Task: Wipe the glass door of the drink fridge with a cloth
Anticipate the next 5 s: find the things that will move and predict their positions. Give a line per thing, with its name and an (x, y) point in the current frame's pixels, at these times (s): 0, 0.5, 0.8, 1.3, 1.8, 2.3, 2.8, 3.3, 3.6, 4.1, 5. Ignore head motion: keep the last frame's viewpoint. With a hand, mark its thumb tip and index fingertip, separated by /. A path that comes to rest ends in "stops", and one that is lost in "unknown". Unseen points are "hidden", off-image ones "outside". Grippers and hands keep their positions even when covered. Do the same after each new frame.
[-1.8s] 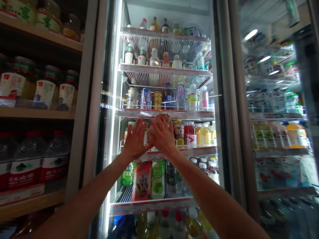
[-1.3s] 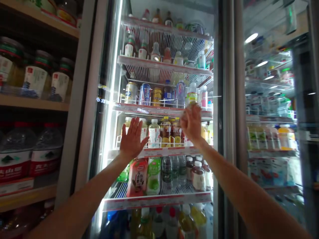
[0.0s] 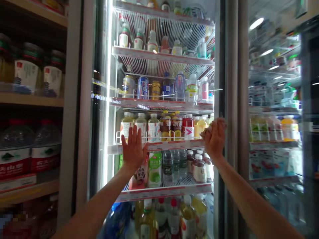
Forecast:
small beige cloth: (213, 128) (208, 133) (187, 144) (200, 156) (217, 167) (211, 185) (210, 189) (187, 177) (202, 168) (188, 166) (201, 160)
left hand: (147, 142)/(139, 128) (148, 154)/(140, 140) (148, 158)/(140, 144) (153, 173)/(148, 159) (160, 180)/(155, 166) (161, 190)/(156, 176) (159, 200)/(154, 185) (159, 199)/(154, 185) (159, 200)/(154, 185) (150, 191)/(143, 176) (150, 189)/(143, 176)
right hand: (203, 131)/(209, 119) (197, 137)/(203, 126) (184, 152)/(185, 141) (194, 162)/(196, 152) (206, 173)/(212, 162) (201, 190)/(206, 179) (203, 196)/(207, 185) (186, 188)/(186, 177) (193, 177)/(197, 166) (181, 176)/(184, 164) (196, 169)/(199, 157)

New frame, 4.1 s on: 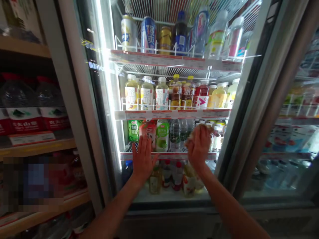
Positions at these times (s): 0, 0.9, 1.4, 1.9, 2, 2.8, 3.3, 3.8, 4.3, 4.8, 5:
small beige cloth: (199, 134) (214, 130) (205, 129) (198, 126) (216, 122) (214, 111) (236, 90) (242, 70) (223, 59) (197, 49) (246, 27)
left hand: (158, 153)/(151, 140) (158, 152)/(151, 140) (157, 151)/(151, 140) (156, 152)/(151, 140) (156, 151)/(151, 139) (164, 126)/(157, 108) (162, 109)/(151, 87) (159, 100)/(148, 76) (159, 85)/(149, 62) (152, 71)/(144, 47) (151, 72)/(143, 49)
right hand: (190, 143)/(194, 132) (207, 138)/(213, 126) (204, 137)/(207, 125) (197, 135)/(198, 123) (208, 129)/(214, 116) (211, 118)/(214, 103) (221, 101)/(229, 81) (227, 83)/(235, 62) (220, 74)/(220, 53) (205, 60)/(200, 40) (224, 41)/(232, 16)

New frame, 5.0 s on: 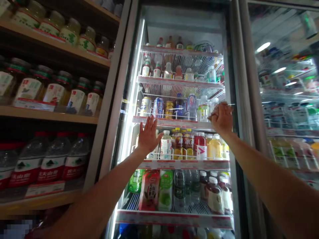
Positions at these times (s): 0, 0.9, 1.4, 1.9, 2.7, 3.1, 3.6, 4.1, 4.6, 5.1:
small beige cloth: (219, 111) (168, 128) (134, 113) (162, 141) (172, 151) (176, 189) (169, 161) (158, 138) (172, 146) (172, 153)
left hand: (160, 132)/(157, 119) (167, 138)/(168, 124) (148, 117)/(145, 107) (167, 159)/(171, 147) (175, 163)/(180, 152) (171, 197)/(182, 193) (168, 176)/(176, 168) (167, 153)/(169, 142) (173, 156)/(177, 144) (173, 162)/(176, 151)
right hand: (208, 116)/(209, 105) (166, 138)/(169, 121) (185, 134)/(187, 122) (189, 152)/(189, 139) (190, 162)/(189, 149) stops

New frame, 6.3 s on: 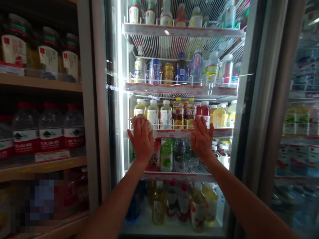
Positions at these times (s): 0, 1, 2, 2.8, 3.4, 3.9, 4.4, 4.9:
small beige cloth: (141, 123) (168, 144) (175, 165) (153, 155) (140, 142) (155, 123) (133, 110) (142, 101)
left hand: (156, 135)/(154, 123) (169, 155)/(173, 144) (170, 172)/(178, 166) (150, 165)/(156, 157) (144, 150)/(146, 139) (162, 136)/(165, 125) (150, 122)/(148, 109) (154, 114)/(156, 102)
right hand: (191, 133)/(193, 120) (191, 148)/(196, 135) (191, 152)/(197, 140) (191, 153)/(198, 141) (191, 153)/(197, 141) (196, 149)/(199, 137) (195, 144)/(200, 131) (192, 130)/(193, 117)

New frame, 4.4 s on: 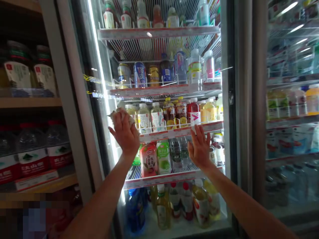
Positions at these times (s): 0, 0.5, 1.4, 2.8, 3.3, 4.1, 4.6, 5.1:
small beige cloth: (120, 118) (128, 107) (102, 103) (101, 90) (103, 92) (97, 121) (136, 114) (216, 99)
left hand: (140, 127)/(136, 114) (143, 118)/(143, 106) (120, 110)/(115, 99) (124, 96)/(117, 87) (122, 100)/(117, 89) (112, 127)/(107, 116) (140, 135)/(125, 116) (136, 135)/(122, 119)
right hand: (188, 141)/(191, 128) (184, 129)/(182, 116) (184, 129)/(182, 116) (184, 129)/(184, 116) (184, 129)/(184, 116) (186, 129)/(185, 116) (132, 130)/(128, 119) (208, 106)/(211, 93)

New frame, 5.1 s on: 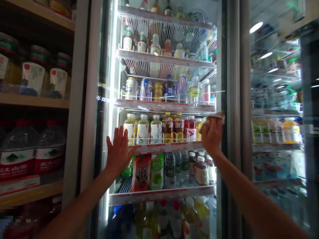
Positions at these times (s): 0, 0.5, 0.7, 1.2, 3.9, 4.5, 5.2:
small beige cloth: (212, 121) (199, 122) (173, 128) (188, 132) (206, 142) (178, 162) (201, 161)
right hand: (205, 126)/(208, 115) (192, 129)/(195, 118) (177, 142)/(173, 132) (187, 144)/(185, 132) (197, 150)/(195, 138) (187, 168)/(179, 158) (202, 173)/(200, 161)

